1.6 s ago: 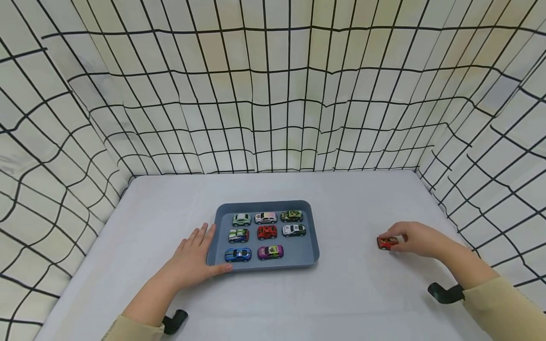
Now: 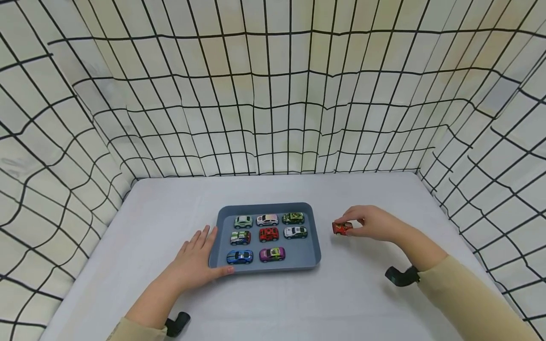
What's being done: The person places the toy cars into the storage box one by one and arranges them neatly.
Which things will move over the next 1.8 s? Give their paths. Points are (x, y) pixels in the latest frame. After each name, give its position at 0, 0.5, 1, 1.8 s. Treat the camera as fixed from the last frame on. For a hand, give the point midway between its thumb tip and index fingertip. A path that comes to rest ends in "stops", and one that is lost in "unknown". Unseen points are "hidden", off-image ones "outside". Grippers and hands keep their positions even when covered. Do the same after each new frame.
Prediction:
orange-red toy car: (342, 227) (308, 233) (298, 240) hidden
right hand: (328, 229) (294, 233) (285, 239) unknown

